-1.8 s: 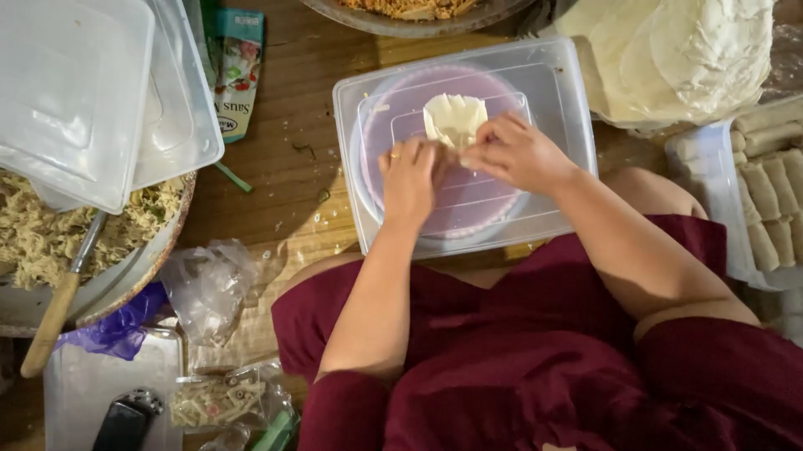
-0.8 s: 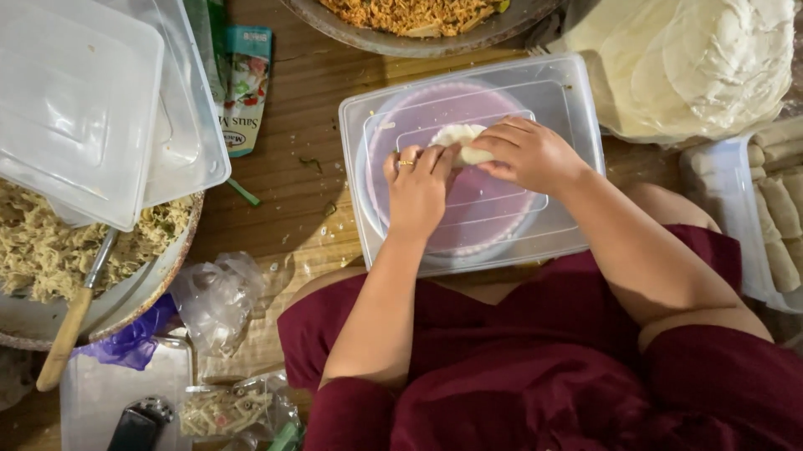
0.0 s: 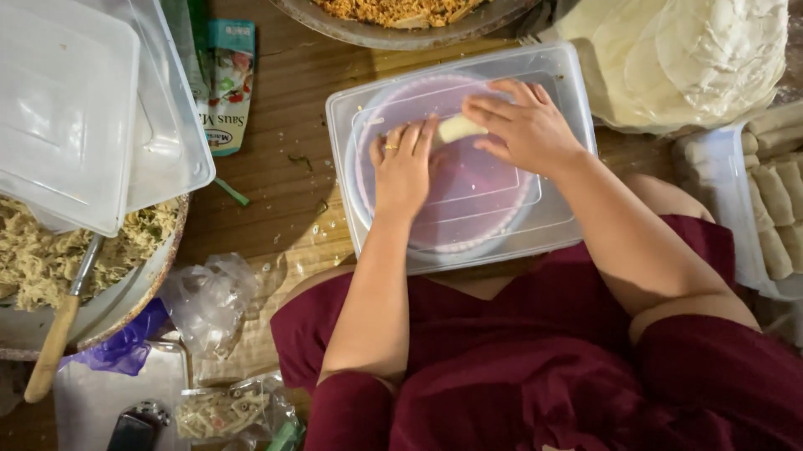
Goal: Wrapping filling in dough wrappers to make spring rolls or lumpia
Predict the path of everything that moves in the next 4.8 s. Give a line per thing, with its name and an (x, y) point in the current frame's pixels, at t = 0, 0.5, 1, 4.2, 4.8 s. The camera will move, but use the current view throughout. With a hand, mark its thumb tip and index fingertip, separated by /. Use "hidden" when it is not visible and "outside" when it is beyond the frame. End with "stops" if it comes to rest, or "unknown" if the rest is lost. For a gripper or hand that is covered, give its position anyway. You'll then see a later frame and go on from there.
spring roll in pale wrapper: (457, 128) (451, 164) (490, 169) hidden hidden
left hand: (437, 149)/(434, 119) (395, 149)/(457, 135) (405, 154)/(495, 160) (333, 249)/(360, 229) (475, 309)/(470, 306)
right hand: (476, 138)/(466, 104) (457, 166)/(460, 112) (498, 184)/(483, 164) unknown

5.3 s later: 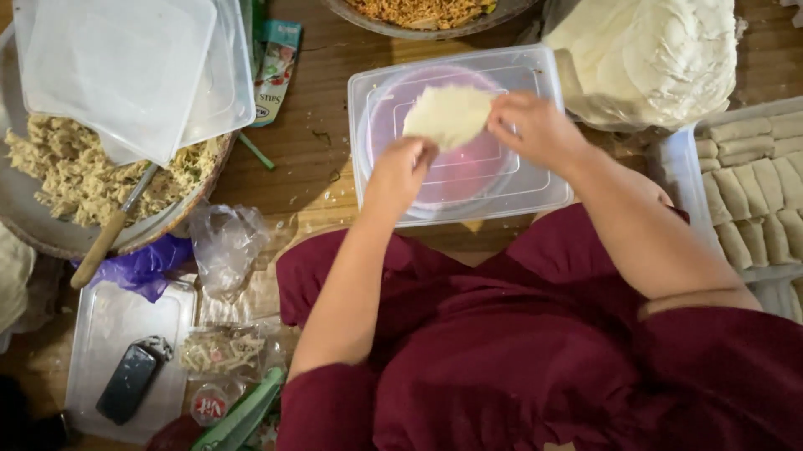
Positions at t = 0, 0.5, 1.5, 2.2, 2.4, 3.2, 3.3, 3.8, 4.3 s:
round dough wrapper: (449, 116) (449, 118) (434, 92) stops
pinch of orange shredded filling: hidden hidden hidden outside outside (435, 96) (434, 97) (434, 94) (425, 89)
left hand: (432, 158)/(435, 155) (421, 102)/(409, 77) (366, 49)/(354, 30) (369, 51)/(366, 40) (369, 51)/(367, 43) (426, 117)/(420, 79) (427, 119)/(423, 90) (430, 99)/(428, 90) (416, 99)/(403, 89)
right hand: (494, 124)/(499, 124) (478, 39)/(477, 33) outside outside outside (449, 103)/(439, 85) (449, 101)/(443, 85) (458, 64)/(455, 49) (427, 83)/(429, 59)

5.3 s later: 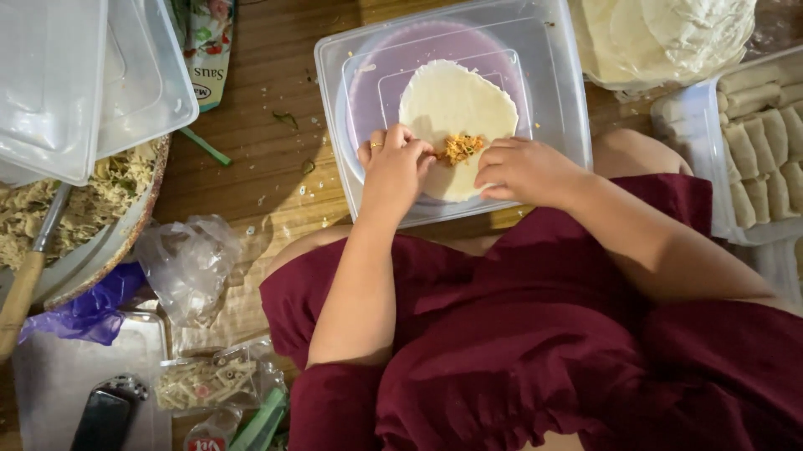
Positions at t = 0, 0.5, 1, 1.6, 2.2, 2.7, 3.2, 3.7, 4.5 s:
round dough wrapper: (457, 129) (445, 117) (456, 115) (468, 109) (449, 116) (448, 105) (448, 95) (456, 80) (474, 104)
left hand: (434, 161)/(428, 154) (426, 157)/(416, 152) (410, 172)/(406, 171) (484, 186)/(481, 143) (454, 170)/(447, 140) (451, 145)/(441, 131) (436, 119)/(428, 102) (437, 98)/(432, 70) (454, 83)/(477, 58)
right hand: (483, 191)/(484, 182) (466, 132)/(467, 131) (449, 173)/(443, 156) (515, 141)/(517, 139) (477, 156)/(472, 140) (467, 140)/(467, 122) (474, 108)/(472, 100) (481, 85)/(478, 63) (479, 68)/(479, 52)

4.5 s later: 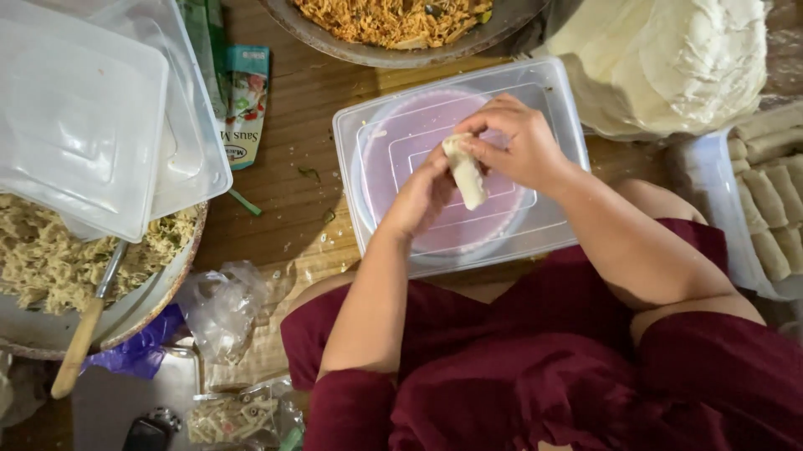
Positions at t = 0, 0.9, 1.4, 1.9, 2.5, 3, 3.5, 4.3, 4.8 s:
round dough wrapper: (464, 170) outside (769, 151) hidden hidden hidden hidden hidden hidden
round dough wrapper: hidden hidden hidden hidden hidden hidden hidden (541, 317) (490, 227)
left hand: (442, 157)/(464, 133) (530, 247)/(549, 235) (348, 237)/(390, 218) (327, 255)/(369, 227) (350, 239)/(379, 213) (354, 241)/(378, 221) (392, 280)/(382, 266) (492, 286)/(486, 282) (500, 277)/(488, 268)
right hand: (461, 146)/(461, 133) (783, 172)/(802, 144) (781, 185)/(762, 162) outside (746, 13)/(763, 22) unknown

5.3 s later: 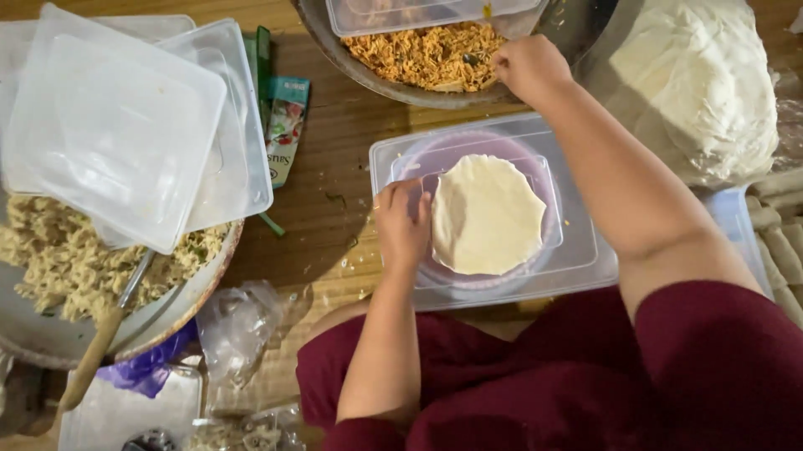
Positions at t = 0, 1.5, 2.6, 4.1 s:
round dough wrapper: (487, 214) (487, 214) (487, 214) (473, 204)
pinch of orange shredded filling: (494, 69) (475, 227) (471, 233) hidden
left hand: (427, 199)/(420, 182) (462, 232)/(460, 217) (460, 249)/(446, 226) (429, 238)/(430, 239)
right hand: (499, 77)/(498, 65) (486, 237)/(480, 215) (487, 234)/(488, 225) (467, 247)/(462, 228)

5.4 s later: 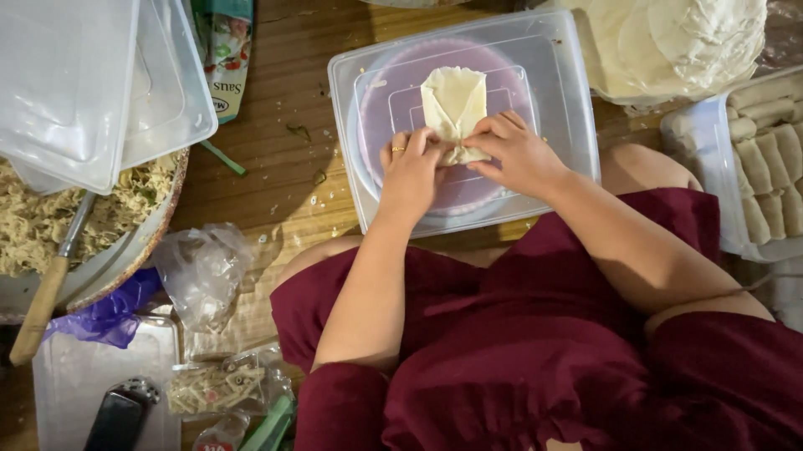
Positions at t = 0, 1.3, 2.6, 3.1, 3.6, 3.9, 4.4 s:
round dough wrapper: (454, 116) (467, 75) (631, 226) outside (796, 127) outside outside
left hand: (449, 171)/(449, 150) (450, 90)/(441, 73) (494, 204)/(587, 189) (429, 239)/(461, 212) (342, 244)/(386, 218) (366, 245)/(406, 219) (340, 241)/(392, 214)
right hand: (472, 166)/(471, 145) (490, 85)/(483, 69) (615, 246)/(618, 214) outside (796, 164)/(782, 143) outside outside

